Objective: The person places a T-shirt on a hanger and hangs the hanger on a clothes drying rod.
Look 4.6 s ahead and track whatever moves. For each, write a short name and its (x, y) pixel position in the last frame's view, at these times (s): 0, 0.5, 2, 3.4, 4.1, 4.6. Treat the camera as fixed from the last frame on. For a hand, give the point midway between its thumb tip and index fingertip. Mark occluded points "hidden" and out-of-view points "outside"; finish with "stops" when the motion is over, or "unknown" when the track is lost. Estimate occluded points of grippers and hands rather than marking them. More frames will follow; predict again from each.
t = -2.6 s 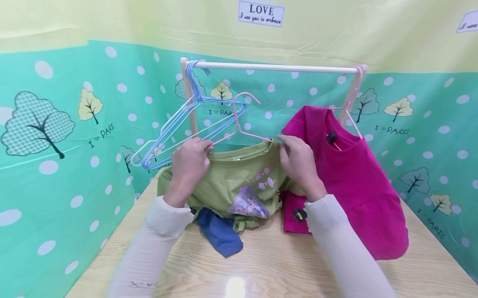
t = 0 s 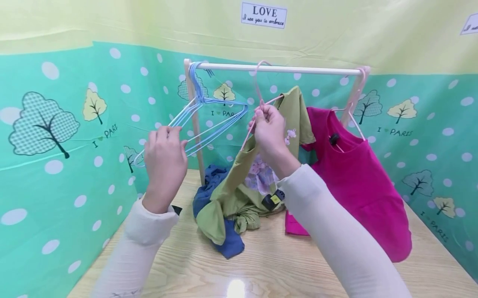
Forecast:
green T-shirt: (250, 175) (265, 176) hidden (329, 188) (324, 183) (324, 183)
pink hanger: (262, 108) (289, 95) hidden (354, 106) (344, 111) (344, 111)
light blue hanger: (202, 105) (203, 105) (205, 103) (214, 97) (224, 119) (223, 128)
left hand: (178, 135) (167, 134) (172, 132) (172, 133) (178, 148) (179, 155)
right hand: (253, 109) (281, 91) unknown

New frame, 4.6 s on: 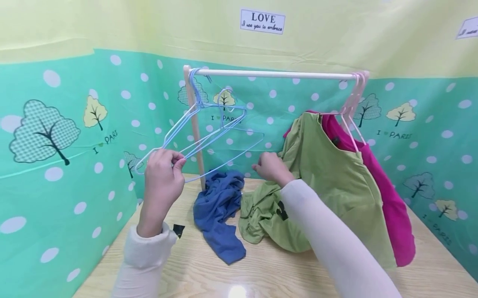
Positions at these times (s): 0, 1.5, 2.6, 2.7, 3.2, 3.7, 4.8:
light blue hanger: (223, 132) (217, 142) (217, 142) (217, 142) (218, 142) (219, 141) (222, 138)
dark blue T-shirt: (219, 211) (219, 211) (224, 206) (227, 204) (233, 210) stops
left hand: (178, 160) (171, 169) (171, 169) (171, 169) (172, 169) (172, 168) (177, 165)
right hand: (255, 170) (238, 208) (264, 176) (269, 169) (283, 180) (270, 172) (269, 180)

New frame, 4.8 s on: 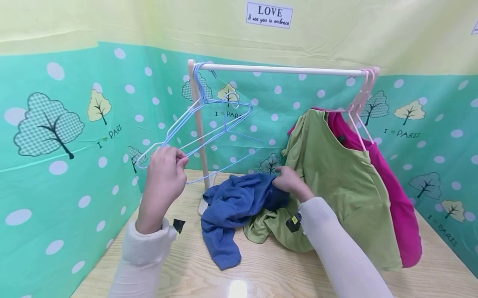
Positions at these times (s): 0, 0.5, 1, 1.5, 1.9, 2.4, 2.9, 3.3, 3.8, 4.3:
light blue hanger: (226, 135) (232, 133) (236, 135) (234, 136) (232, 138) (232, 138) (224, 125) (226, 127) stops
dark blue T-shirt: (235, 206) (232, 208) (231, 208) (235, 204) (232, 207) (231, 207) (255, 189) (248, 204) stops
left hand: (181, 161) (188, 158) (194, 159) (192, 160) (190, 162) (189, 162) (183, 157) stops
right hand: (273, 178) (259, 188) (249, 178) (282, 160) (260, 175) (240, 193) (273, 146) (249, 168) (271, 199) (268, 199)

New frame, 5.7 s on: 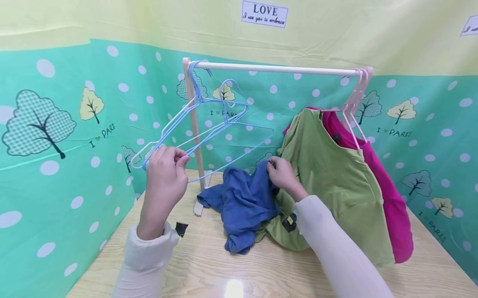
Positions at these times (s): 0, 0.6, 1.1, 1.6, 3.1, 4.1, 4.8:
light blue hanger: (226, 127) (227, 126) (231, 129) (233, 130) (239, 137) (242, 135) (241, 132)
dark blue T-shirt: (244, 201) (246, 196) (247, 195) (248, 194) (247, 193) stops
right hand: (265, 165) (276, 144) (282, 137) (283, 134) (269, 144) (254, 136) (254, 135)

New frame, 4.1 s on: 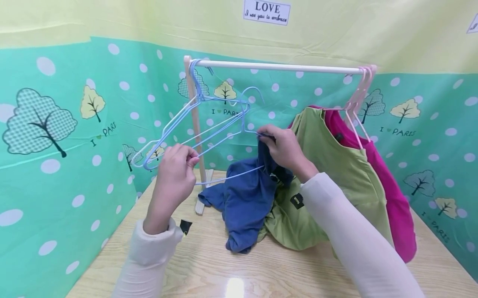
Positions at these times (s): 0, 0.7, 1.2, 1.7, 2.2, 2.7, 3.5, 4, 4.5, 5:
light blue hanger: (243, 134) (242, 131) (245, 133) (249, 134) (250, 134) (253, 135) (256, 135) (258, 135) (263, 133) (268, 133)
dark blue T-shirt: (248, 192) (246, 191) (248, 190) (245, 190) (243, 190) (246, 199) (239, 186) (237, 186) (239, 181) (245, 183)
left hand: (192, 160) (191, 158) (191, 159) (197, 160) (200, 153) (253, 174) (257, 183) (255, 191) (253, 188) (241, 180)
right hand: (256, 135) (255, 134) (264, 137) (250, 131) (248, 135) (250, 134) (255, 137) (257, 138) (262, 137) (266, 136)

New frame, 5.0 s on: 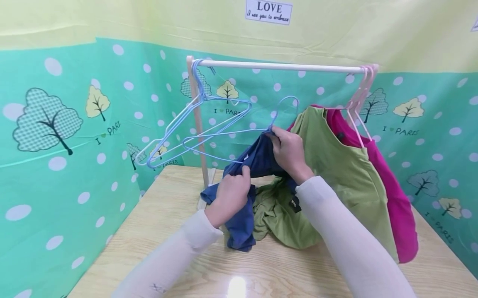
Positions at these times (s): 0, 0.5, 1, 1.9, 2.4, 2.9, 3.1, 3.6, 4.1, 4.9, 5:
light blue hanger: (270, 132) (274, 131) (280, 132) (280, 139) (272, 142) (272, 138) (277, 133) (280, 138) (282, 137) (276, 140) (275, 140)
dark blue T-shirt: (246, 182) (245, 189) (244, 188) (231, 184) (231, 187) (229, 183) (227, 179) (223, 175) (224, 175) (222, 181) (223, 181)
left hand: (242, 179) (240, 183) (245, 181) (203, 151) (215, 161) (211, 145) (201, 142) (191, 142) (192, 145) (192, 144) (195, 147)
right hand: (268, 135) (273, 136) (278, 135) (280, 143) (271, 143) (271, 141) (276, 137) (279, 141) (280, 140) (275, 142) (274, 142)

